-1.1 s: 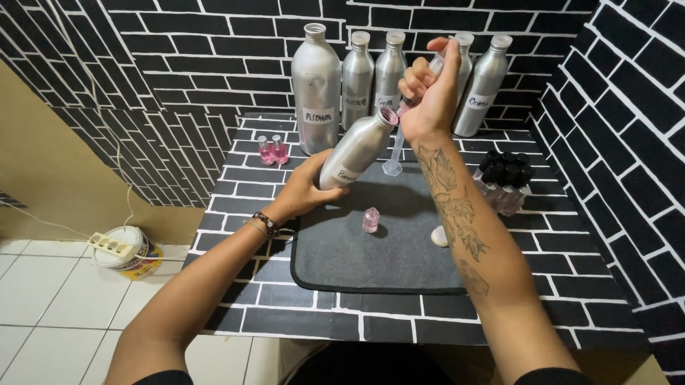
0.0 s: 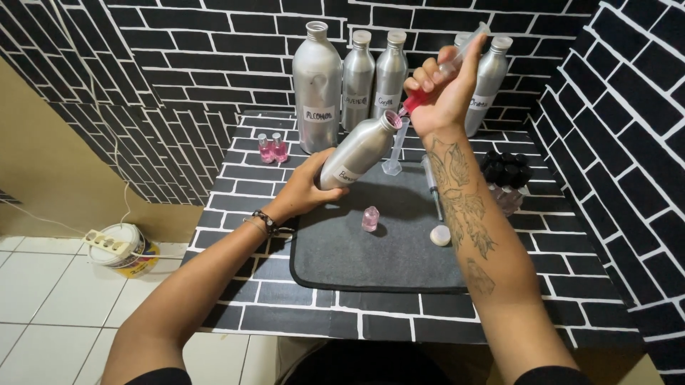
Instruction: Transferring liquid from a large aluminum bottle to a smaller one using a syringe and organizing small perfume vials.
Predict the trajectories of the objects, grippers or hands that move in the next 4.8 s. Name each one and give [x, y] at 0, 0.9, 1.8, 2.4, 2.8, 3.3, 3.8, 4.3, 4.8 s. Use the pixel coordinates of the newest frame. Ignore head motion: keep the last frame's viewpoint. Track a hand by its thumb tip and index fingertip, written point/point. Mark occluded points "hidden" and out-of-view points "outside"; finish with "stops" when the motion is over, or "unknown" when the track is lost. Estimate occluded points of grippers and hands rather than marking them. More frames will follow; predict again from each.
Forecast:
large clear plastic syringe: [438, 75] [444, 85] [427, 80] [418, 82] [422, 82] [440, 76] [446, 75] [452, 80] [460, 80]
right hand: [486, 37]/[443, 60] [505, 47]/[455, 69] [465, 54]/[442, 46] [438, 43]/[422, 45] [445, 38]/[428, 47] [483, 34]/[446, 69] [513, 45]/[451, 59] [519, 45]/[464, 67] [532, 50]/[466, 38]

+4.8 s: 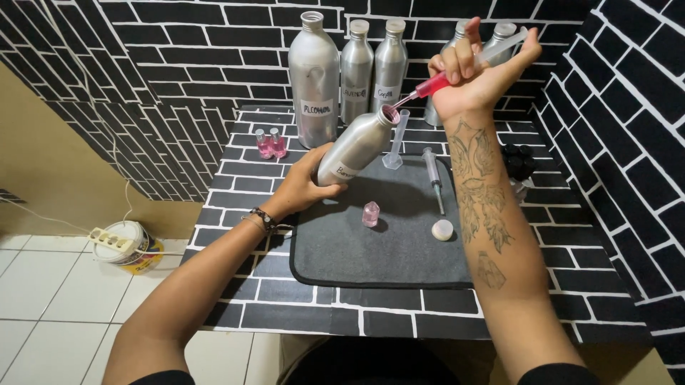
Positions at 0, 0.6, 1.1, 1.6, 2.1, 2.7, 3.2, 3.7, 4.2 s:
large clear plastic syringe: [461, 70] [458, 71] [454, 71] [451, 72] [448, 67] [439, 68] [443, 67] [448, 68] [449, 59]
right hand: [537, 37]/[467, 26] [521, 36]/[469, 24] [504, 36]/[469, 22] [486, 39]/[469, 23] [491, 41]/[468, 30] [466, 23]/[450, 27] [481, 17]/[452, 41] [504, 16]/[459, 60] [491, 21]/[454, 40]

